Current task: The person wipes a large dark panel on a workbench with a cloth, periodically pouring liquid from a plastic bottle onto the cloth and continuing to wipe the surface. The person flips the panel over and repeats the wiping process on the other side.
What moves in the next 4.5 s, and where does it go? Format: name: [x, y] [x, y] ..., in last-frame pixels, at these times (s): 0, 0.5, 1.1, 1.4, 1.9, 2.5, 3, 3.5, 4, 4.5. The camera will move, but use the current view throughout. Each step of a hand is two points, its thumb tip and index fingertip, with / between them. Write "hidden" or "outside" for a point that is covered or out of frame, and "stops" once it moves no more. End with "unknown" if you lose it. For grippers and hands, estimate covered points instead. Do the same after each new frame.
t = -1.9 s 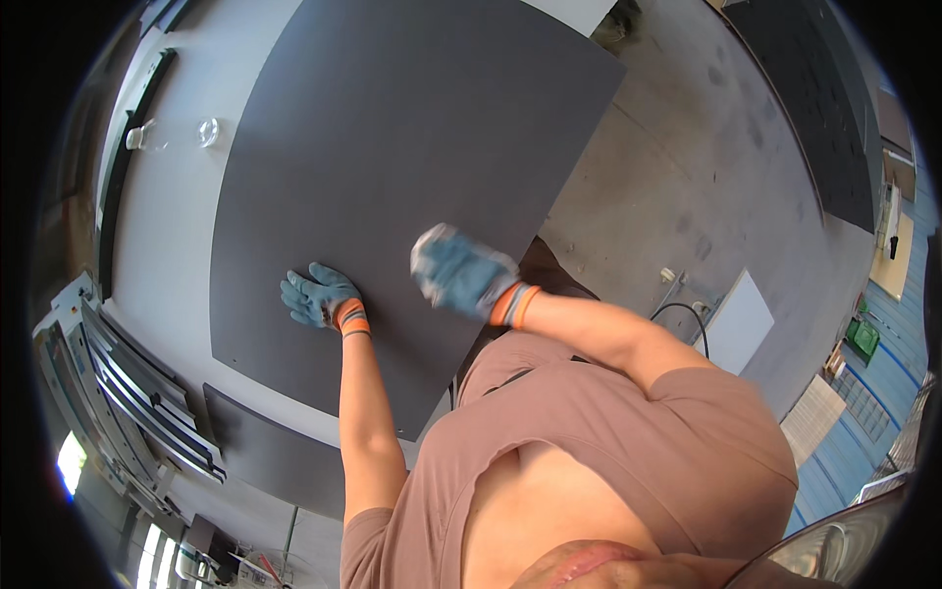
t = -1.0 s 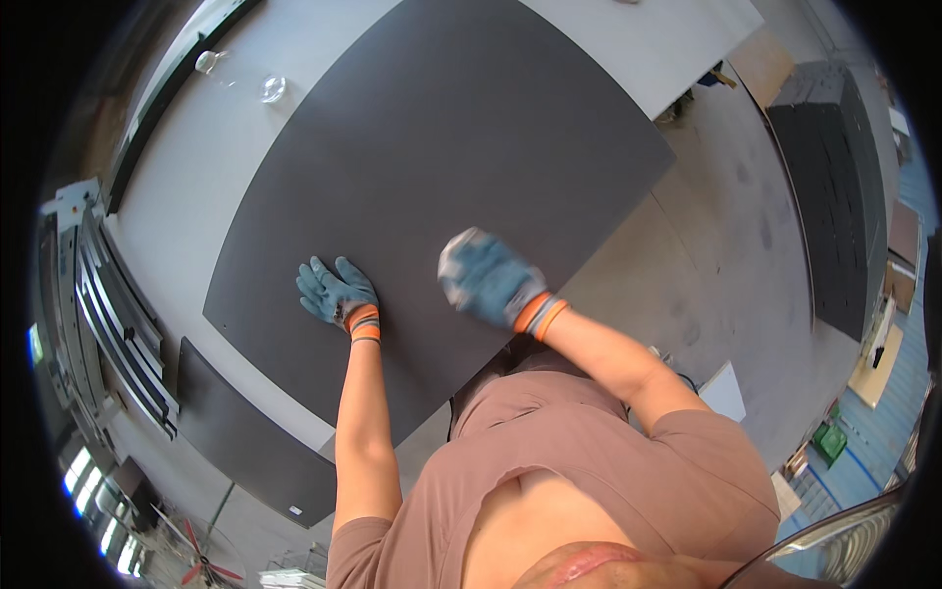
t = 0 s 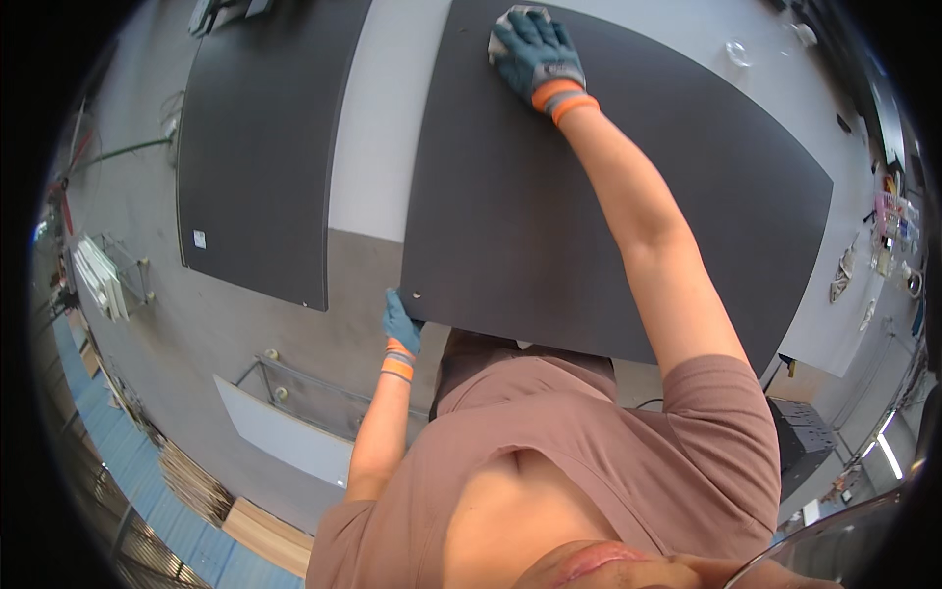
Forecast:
large dark panel: [603, 184] [627, 190] [629, 184] [632, 183] [627, 175] [628, 171] [631, 178] [637, 179] stops
off-white wiping cloth: [515, 32] [462, 52] [460, 111] [461, 55] [458, 73] [453, 171] [442, 214] [449, 221] [439, 193] [448, 204]
left hand: [385, 291]/[404, 285] [412, 297]/[423, 292] [418, 299]/[429, 294] [419, 296]/[428, 291] [417, 296]/[427, 291] [421, 296]/[428, 287] [420, 295]/[430, 289] [425, 294]/[437, 290] stops
right hand: [494, 61]/[491, 28] [447, 92]/[443, 63] [447, 137]/[443, 105] [447, 92]/[447, 63] [447, 111]/[442, 79] [448, 209]/[434, 178] [440, 244]/[426, 214] [443, 255]/[428, 224] [438, 236]/[418, 206] [444, 243]/[425, 213]

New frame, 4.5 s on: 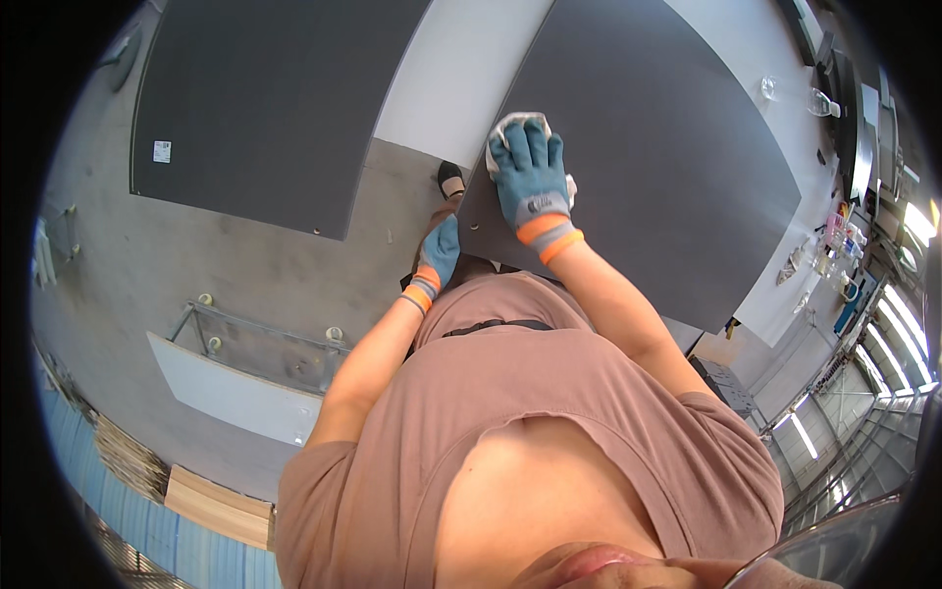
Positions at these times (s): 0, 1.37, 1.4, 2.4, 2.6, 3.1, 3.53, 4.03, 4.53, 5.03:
large dark panel: [637, 153] [632, 154] [633, 156] [633, 159] [629, 156] [633, 166] [631, 176] [643, 168] stops
off-white wiping cloth: [520, 134] [545, 103] [545, 89] [567, 226] [661, 163] [468, 196] [565, 204] [705, 251] [440, 229] [529, 108]
left hand: [452, 221]/[453, 220] [450, 218]/[452, 216] [451, 219]/[452, 216] [446, 215]/[448, 216] [438, 218]/[439, 218] [429, 214]/[446, 212] [399, 209]/[432, 206] [414, 197]/[449, 201] [450, 230]/[451, 209] [417, 211]/[454, 204]
right hand: [504, 171]/[492, 137] [534, 142]/[524, 108] [533, 132]/[524, 99] [562, 255]/[557, 230] [629, 168]/[645, 148] [466, 231]/[448, 206] [547, 236]/[551, 206] [704, 245]/[713, 242] [413, 242]/[394, 234] [522, 137]/[514, 110]

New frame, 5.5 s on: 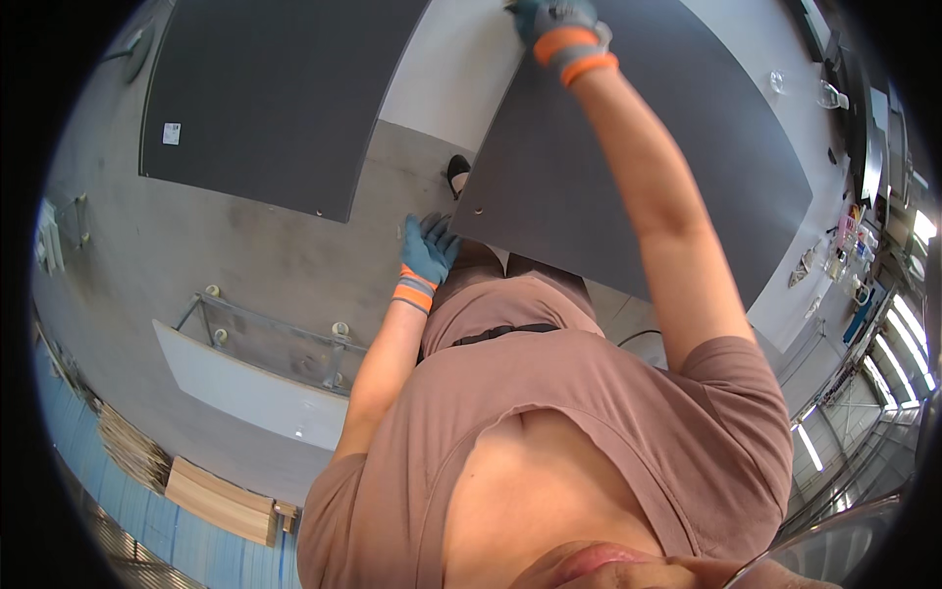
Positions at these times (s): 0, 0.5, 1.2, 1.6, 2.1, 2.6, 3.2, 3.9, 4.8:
off-white wiping cloth: [567, 18] [537, 22] [497, 30] [497, 30] [497, 30] [497, 30] [497, 30] [493, 32] [455, 257]
left hand: [408, 213]/[437, 211] [412, 212]/[431, 203] [450, 188]/[466, 185] [463, 192]/[469, 187] [463, 190]/[472, 188] [465, 188]/[473, 189] [466, 188]/[474, 192] [468, 186]/[476, 192] [372, 212]/[415, 202]
right hand: [520, 20]/[521, 10] [428, 260]/[427, 249] [521, 107]/[534, 106] [512, 116]/[523, 113] [512, 116]/[524, 112] [510, 115]/[523, 111] [513, 115]/[526, 114] [500, 47]/[516, 34] [476, 273]/[453, 264]

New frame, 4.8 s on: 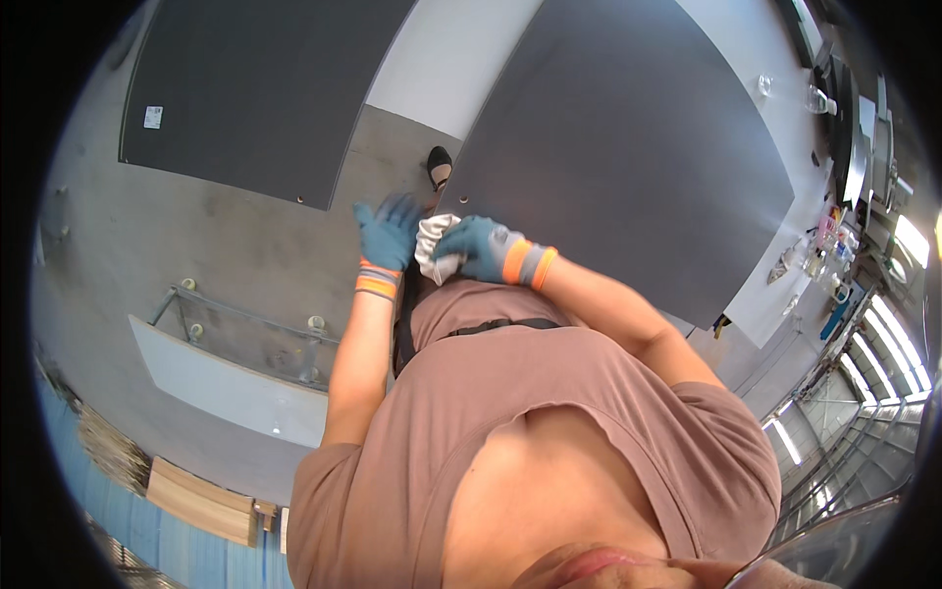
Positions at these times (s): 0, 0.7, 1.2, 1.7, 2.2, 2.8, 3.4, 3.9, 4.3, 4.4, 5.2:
large dark panel: [626, 140] [626, 140] [626, 140] [611, 146] [603, 161] [612, 190] [705, 126] [703, 45] [692, 36] [706, 50] [742, 69]
off-white wiping cloth: [439, 246] [435, 263] [483, 28] [493, 38] stops
left hand: [354, 200]/[398, 190] [355, 219]/[376, 217] [362, 180]/[377, 179] [410, 104]/[384, 135] [390, 117]/[360, 150] [426, 100]/[401, 145] outside unknown
right hand: [460, 263]/[436, 253] [453, 276]/[442, 271] [486, 83]/[493, 37] [723, 291]/[722, 302] [698, 305]/[684, 306] [725, 305]/[717, 305] [801, 319]/[782, 298] [790, 243]/[792, 247] [773, 243]/[773, 249] [781, 252]/[781, 258] [778, 236]/[787, 240]

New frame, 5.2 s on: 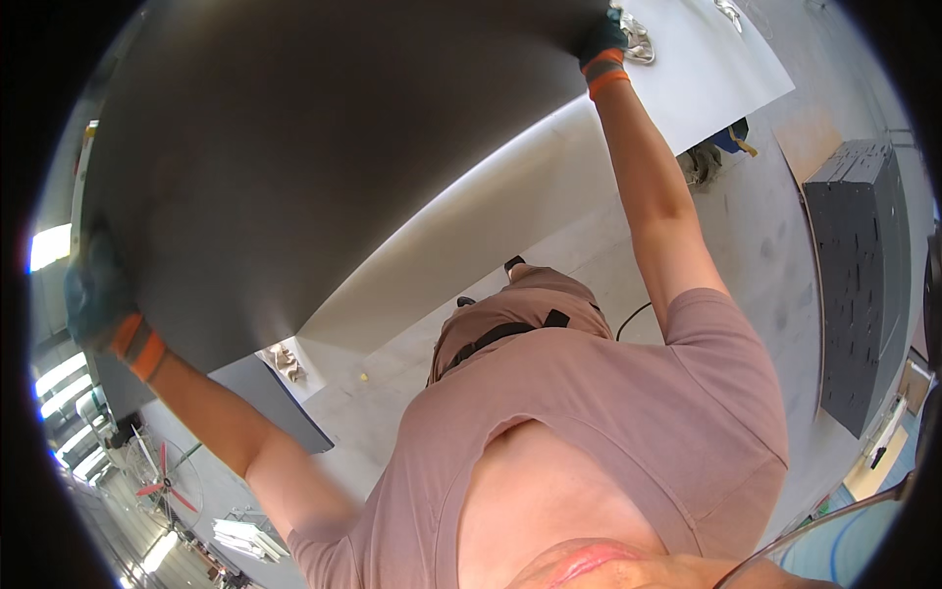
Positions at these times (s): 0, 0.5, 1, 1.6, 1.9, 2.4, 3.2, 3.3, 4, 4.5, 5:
large dark panel: [324, 133] [326, 139] [412, 267] [453, 296] [462, 263] [463, 236] [472, 233] [471, 233] [467, 221] [449, 246] [418, 252]
left hand: [100, 235]/[94, 240] [132, 321]/[110, 342] [246, 422]/[242, 422] [499, 431]/[497, 423] [512, 379]/[520, 360] [498, 356]/[506, 336] [468, 402]/[486, 390] [463, 397]/[484, 379] [466, 358]/[491, 344] [476, 352]/[506, 355] [342, 370]/[328, 376]
right hand: [595, 31]/[603, 15] [544, 13]/[548, 12] [610, 33]/[607, 29] [737, 197]/[729, 182] [671, 255]/[664, 245] [651, 257]/[646, 267] [508, 58]/[517, 53] [508, 55]/[518, 54] [729, 144]/[733, 146] [728, 228]/[738, 234] [606, 175]/[609, 157]

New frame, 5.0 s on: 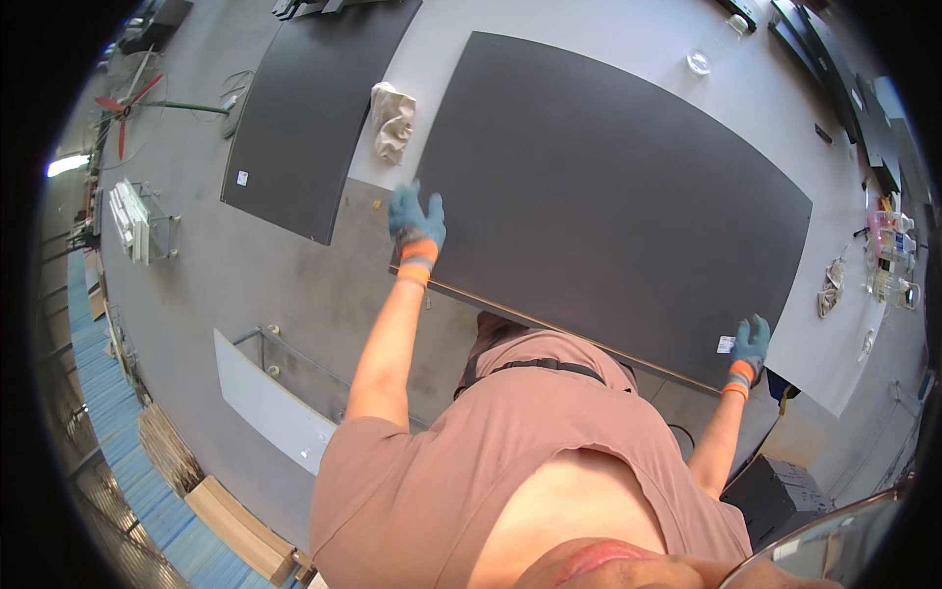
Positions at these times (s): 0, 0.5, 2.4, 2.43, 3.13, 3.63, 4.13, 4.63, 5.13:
off-white wiping cloth: [391, 122] [393, 100] [571, 138] [571, 140] [490, 108] [469, 110] [472, 106] [502, 85] [540, 67]
left hand: [440, 195]/[421, 185] [411, 107]/[400, 92] [420, 128]/[400, 118] stops
right hand: [745, 323]/[756, 317] [587, 224]/[589, 205] [598, 107]/[616, 99] [603, 110]/[626, 99] [482, 118]/[481, 93] [468, 114]/[457, 95] [470, 109]/[459, 93] [497, 84]/[490, 71] [536, 58]/[534, 48]

